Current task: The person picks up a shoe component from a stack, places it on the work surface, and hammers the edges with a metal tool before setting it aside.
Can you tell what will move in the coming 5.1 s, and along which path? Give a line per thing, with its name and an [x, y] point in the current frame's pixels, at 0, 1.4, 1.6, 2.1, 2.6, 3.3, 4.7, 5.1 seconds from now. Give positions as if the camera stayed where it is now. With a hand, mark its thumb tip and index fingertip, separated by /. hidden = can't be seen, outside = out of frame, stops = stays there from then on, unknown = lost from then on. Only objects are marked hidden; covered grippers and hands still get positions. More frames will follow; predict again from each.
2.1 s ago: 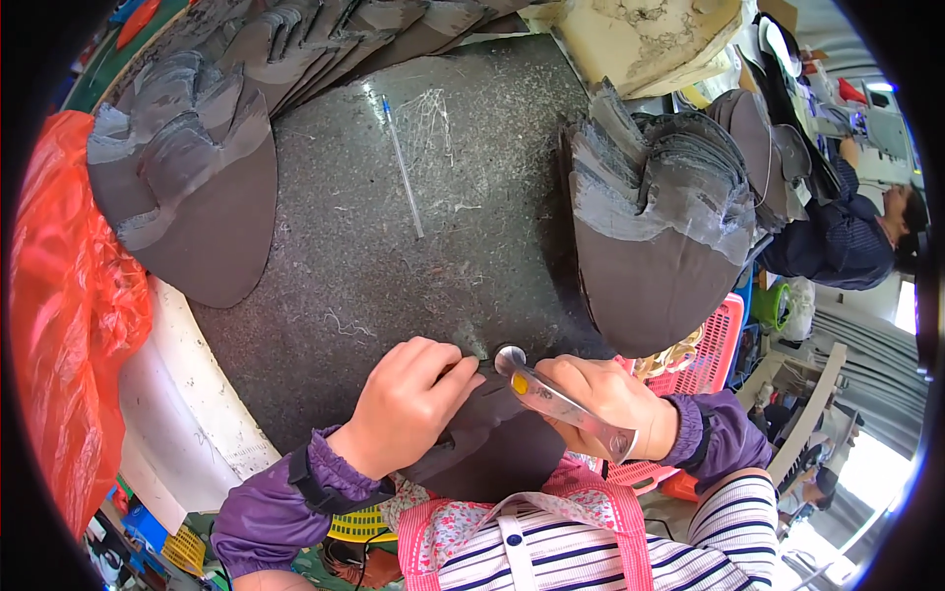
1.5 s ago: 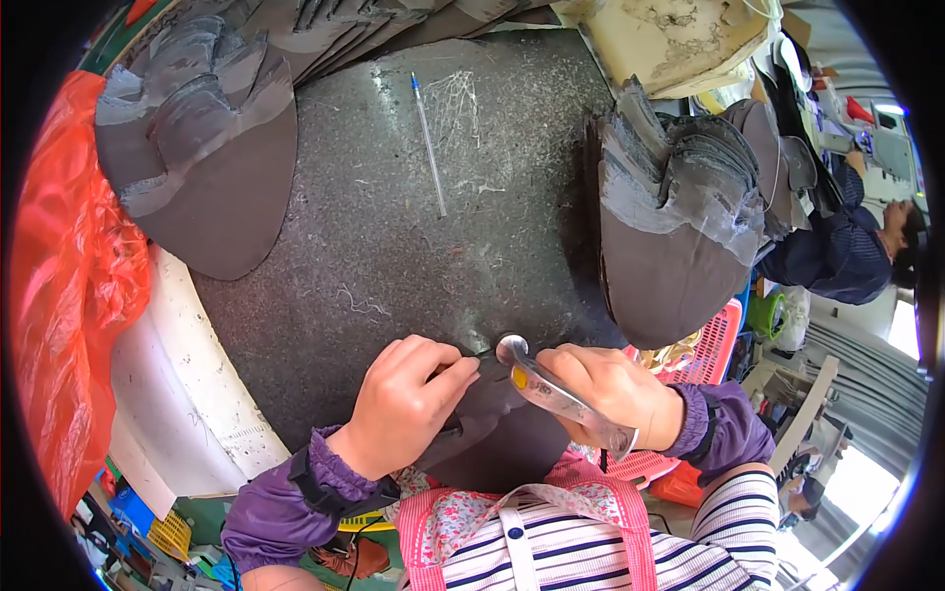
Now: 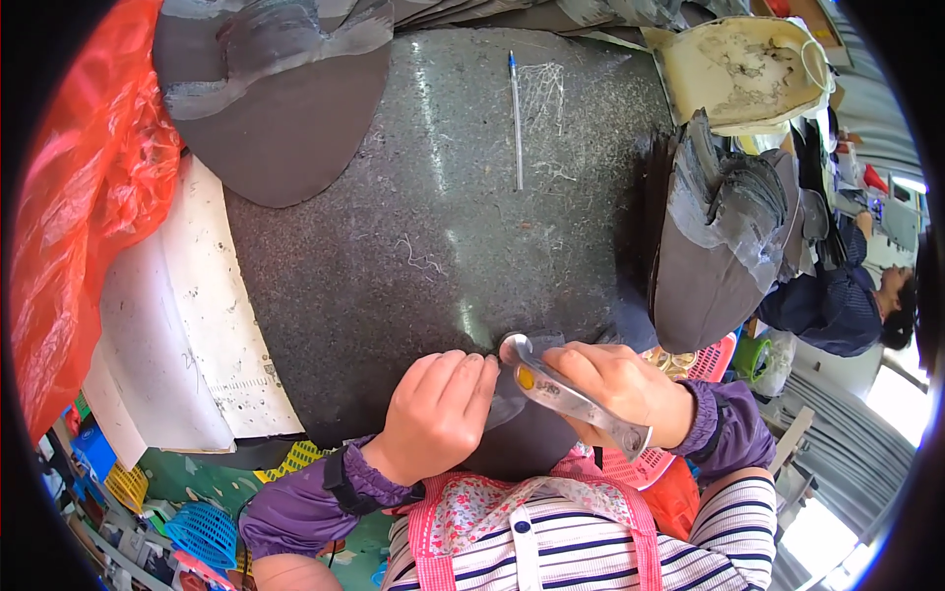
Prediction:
metal hammer with wooden handle: [570, 397] [552, 410] [567, 372] [689, 341] [756, 249] [578, 392] [577, 385] [567, 385]
dark leather shoe upper: [521, 418] [531, 419] [519, 408] [640, 309] [705, 263] stops
dark leather shoe upper: [278, 92] [278, 92] [278, 92] [271, 101] [531, 401] [506, 407] stops
left hand: [481, 387]/[490, 366] [487, 411]/[491, 384] [472, 399]/[481, 379] [255, 35]/[235, 25] [506, 349]/[507, 336] [496, 340]/[509, 320] [486, 363]/[499, 342] [469, 371]/[480, 347]
right hand: [568, 409]/[551, 368] [549, 409]/[542, 382] [563, 368]/[567, 344] [669, 338]/[687, 316] [757, 224]/[774, 214] [561, 394]/[554, 362] [566, 400]/[560, 347] [561, 387]/[553, 350]

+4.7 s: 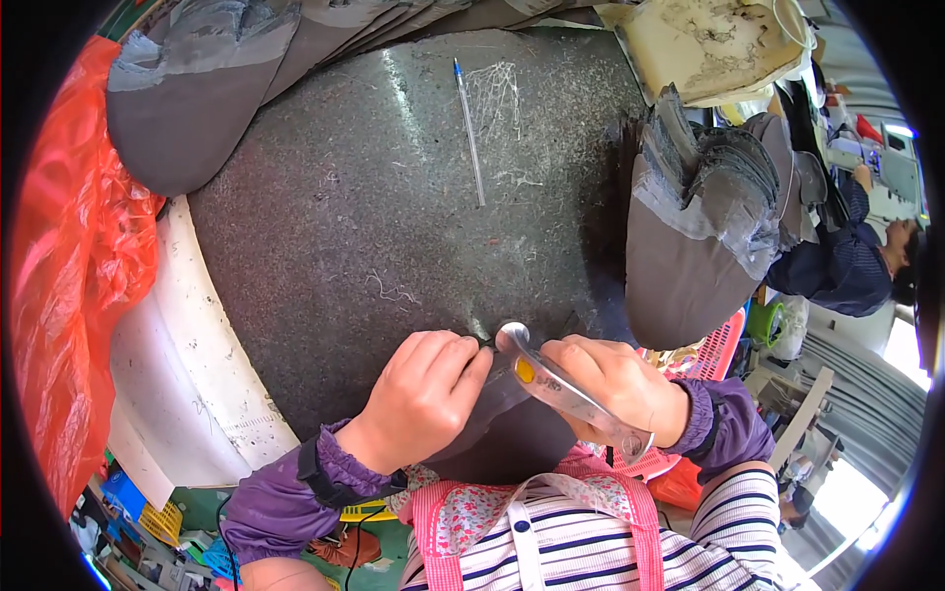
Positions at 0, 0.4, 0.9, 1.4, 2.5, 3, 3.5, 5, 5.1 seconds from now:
metal hammer with wooden handle: [569, 393] [556, 396] [543, 402] [533, 408] [526, 411] [523, 416] [560, 408] [730, 341] [717, 348]
dark leather shoe upper: [505, 421] [503, 422] [502, 426] [501, 428] [508, 427] [517, 423] [490, 418] [666, 231] [666, 231]
left hand: [476, 378]/[486, 358] [460, 389]/[467, 365] [454, 398]/[456, 376] [454, 402]/[450, 385] [457, 421]/[451, 402] [467, 425]/[462, 399] [304, 150]/[291, 110] [230, 174]/[219, 113] [227, 171]/[223, 109]
right hand: [561, 407]/[545, 358] [552, 398]/[538, 363] [545, 403]/[530, 373] [537, 408]/[517, 379] [528, 414]/[502, 385] [524, 412]/[506, 387] [547, 392]/[558, 375] [727, 296]/[745, 288] [709, 314]/[728, 302]

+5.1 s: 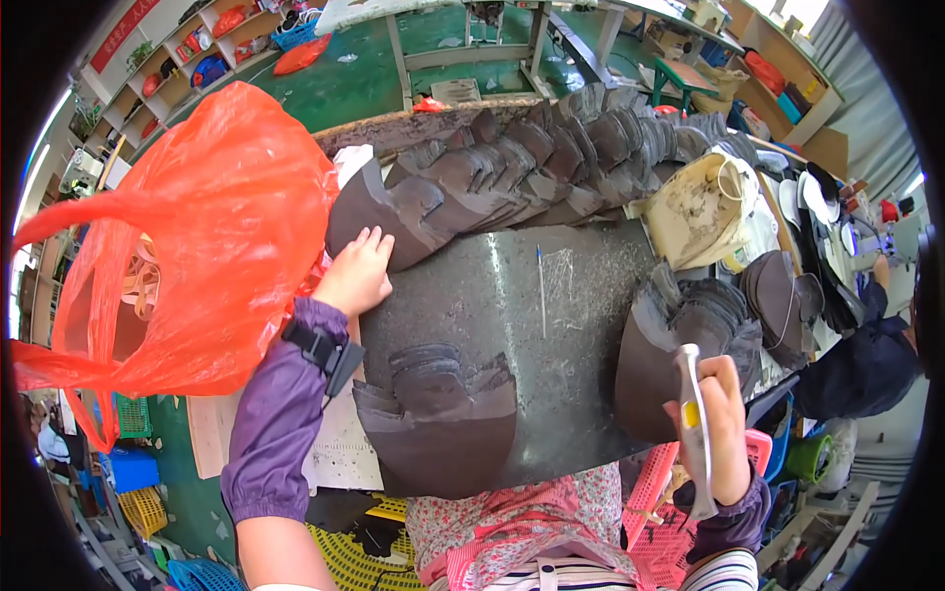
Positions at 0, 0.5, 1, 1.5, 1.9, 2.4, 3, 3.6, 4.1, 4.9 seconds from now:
metal hammer with wooden handle: [694, 428] [668, 455] [643, 458] [643, 453] [636, 405] [663, 405] [663, 427] [643, 438] [616, 449] [551, 466]
dark leather shoe upper: [384, 222] [382, 173] [332, 144] [391, 166] [583, 370] [573, 385] [447, 230] [453, 215] [454, 238] [454, 238]
dark leather shoe upper: [439, 424] [439, 424] [439, 424] [439, 424] [439, 424] [439, 424] [439, 424] [439, 424] [422, 431] [361, 428]
left hand: [381, 276]/[388, 233] [355, 203]/[367, 177] [304, 168]/[306, 138] [326, 185]/[331, 153] [477, 382]/[482, 316] [454, 381]/[461, 326] [405, 275]/[428, 250] [401, 255]/[398, 235] [481, 454]/[453, 417] [326, 432]/[330, 407]
right hand: [689, 407]/[698, 393] [652, 435]/[663, 432] [628, 446]/[643, 433] [614, 453]/[628, 432] [616, 386]/[645, 347] [628, 390]/[637, 356] [624, 414]/[629, 386] [599, 431]/[611, 409] [582, 441]/[592, 416] [524, 466]/[549, 451]

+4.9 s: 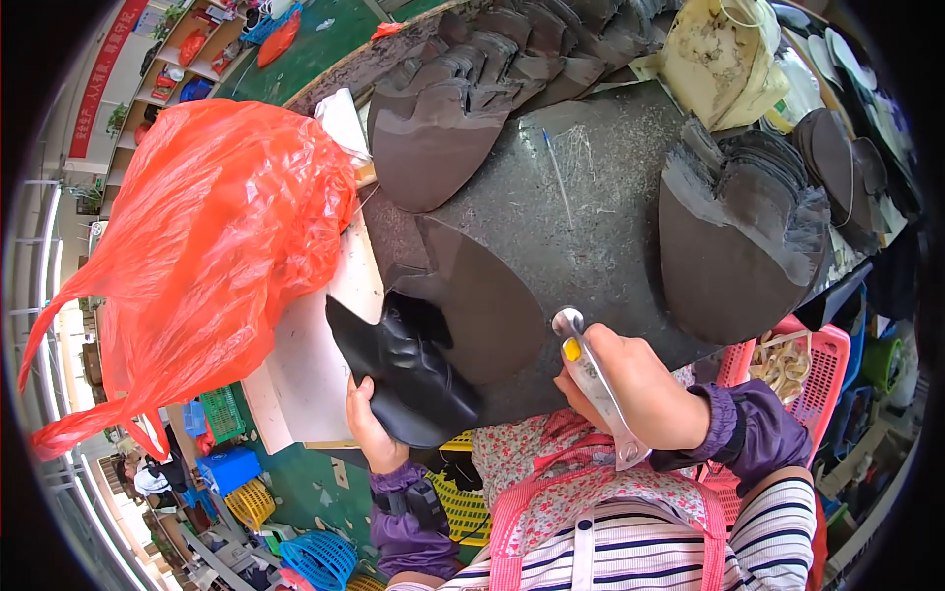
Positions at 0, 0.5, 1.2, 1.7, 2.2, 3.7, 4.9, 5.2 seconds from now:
metal hammer with wooden handle: [595, 384] [602, 350] [589, 338] [580, 317] [555, 306] [562, 341] [589, 343] [721, 366]
dark leather shoe upper: [402, 369] [473, 349] [345, 139] [371, 258] [477, 342] [377, 64] [409, 277] [597, 393]
left hand: [363, 381]/[365, 355] [449, 358]/[439, 315] [323, 159]/[322, 142] [341, 312]/[309, 266] [521, 374]/[508, 331] [334, 47]/[329, 48] [348, 311]/[342, 283] [569, 365]/[577, 347]
right hand: [565, 386]/[589, 367] [562, 353]/[587, 337] [559, 352]/[585, 325] [557, 319]/[588, 291] [559, 309]/[566, 291] [562, 351]/[571, 318] [594, 337]/[598, 318] [686, 371]/[700, 342]

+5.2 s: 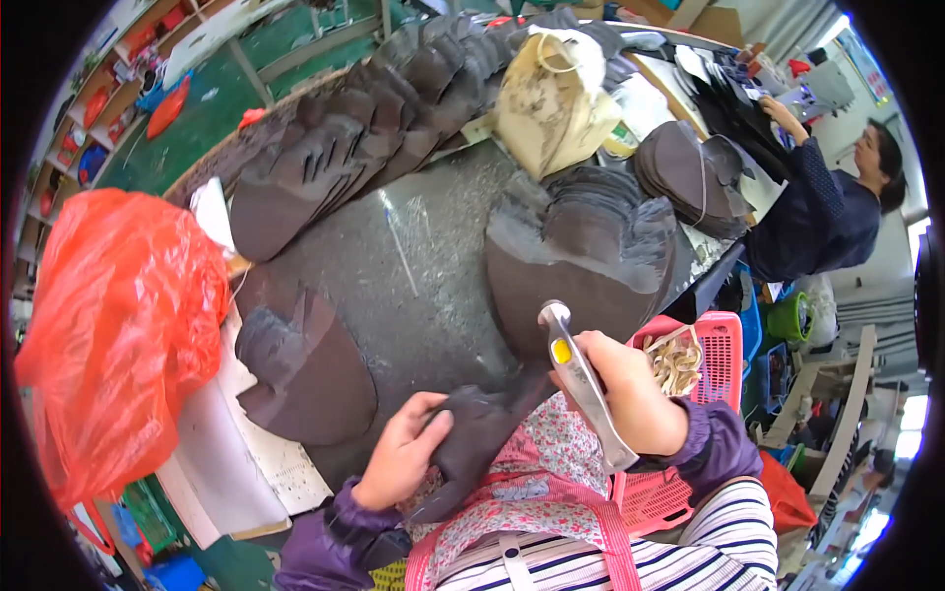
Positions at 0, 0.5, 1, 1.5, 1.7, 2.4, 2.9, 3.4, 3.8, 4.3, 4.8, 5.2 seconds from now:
metal hammer with wooden handle: [583, 384] [565, 414] [517, 438] [529, 434] [522, 435] [529, 425] [525, 426] [522, 425] [522, 419] [514, 422] [504, 428] [493, 438]
dark leather shoe upper: [472, 436] [497, 450] [476, 452] [476, 446] [470, 447] [465, 444] [468, 444] [475, 448] [476, 447] [476, 450] [474, 454] [471, 458]
left hand: [441, 416]/[445, 399] [460, 422]/[455, 414] [461, 399]/[460, 381] [461, 407]/[464, 389] [458, 404]/[463, 387] [444, 413]/[460, 396] [453, 416]/[456, 397] [457, 424]/[461, 405] [455, 426]/[453, 408] [448, 433]/[443, 415] [442, 446]/[440, 424] [443, 446]/[439, 427]
right hand: [550, 397]/[556, 369] [547, 430]/[544, 400] [516, 444]/[512, 419] [523, 441]/[513, 408] [518, 443]/[509, 413] [506, 432]/[507, 407] [502, 437]/[495, 409] [510, 432]/[486, 407] [509, 436]/[492, 405] [516, 435]/[491, 404] [510, 440]/[485, 408] [505, 443]/[475, 416]

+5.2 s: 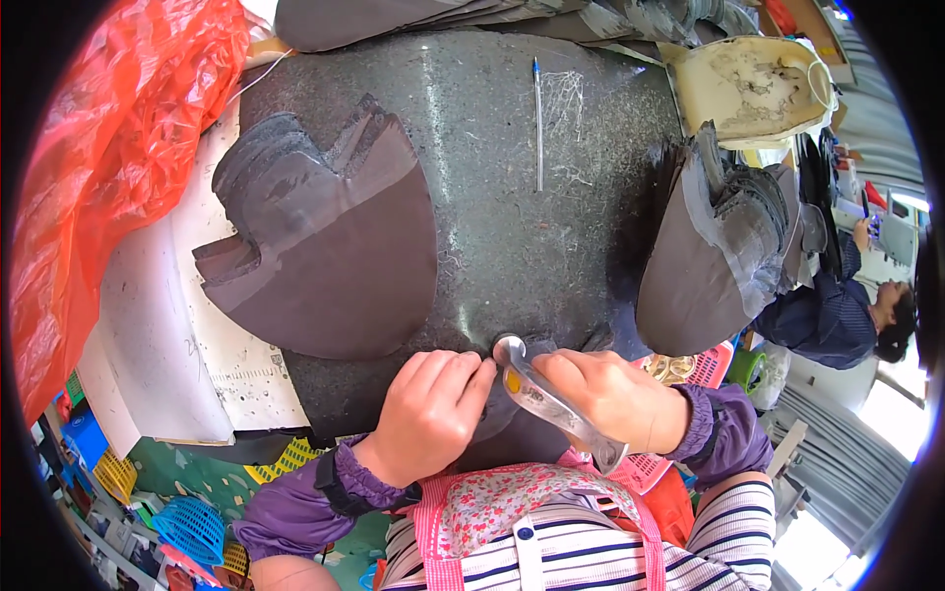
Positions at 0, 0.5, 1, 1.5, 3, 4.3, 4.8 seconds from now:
metal hammer with wooden handle: [555, 405] [555, 401] [552, 402] [545, 414] [671, 333] [583, 285] [636, 316]
dark leather shoe upper: [517, 421] [510, 422] [506, 422] [514, 421] [630, 343] [636, 180] [668, 196]
stack of dark leather shoe uppers: [325, 239] [325, 239] [325, 239] [325, 239] [325, 239] [340, 228] [386, 251]
left hand: [473, 390]/[483, 368] [473, 398]/[479, 377] [469, 397]/[467, 379] [477, 404]/[475, 381] [248, 189]/[221, 166] [258, 205]/[228, 203] [276, 240]/[254, 238]
right hand: [562, 413]/[546, 374] [560, 412]/[539, 371] [562, 415]/[534, 375] [551, 419]/[528, 381] [661, 331]/[681, 314] [597, 276]/[612, 263] [617, 310]/[632, 286]

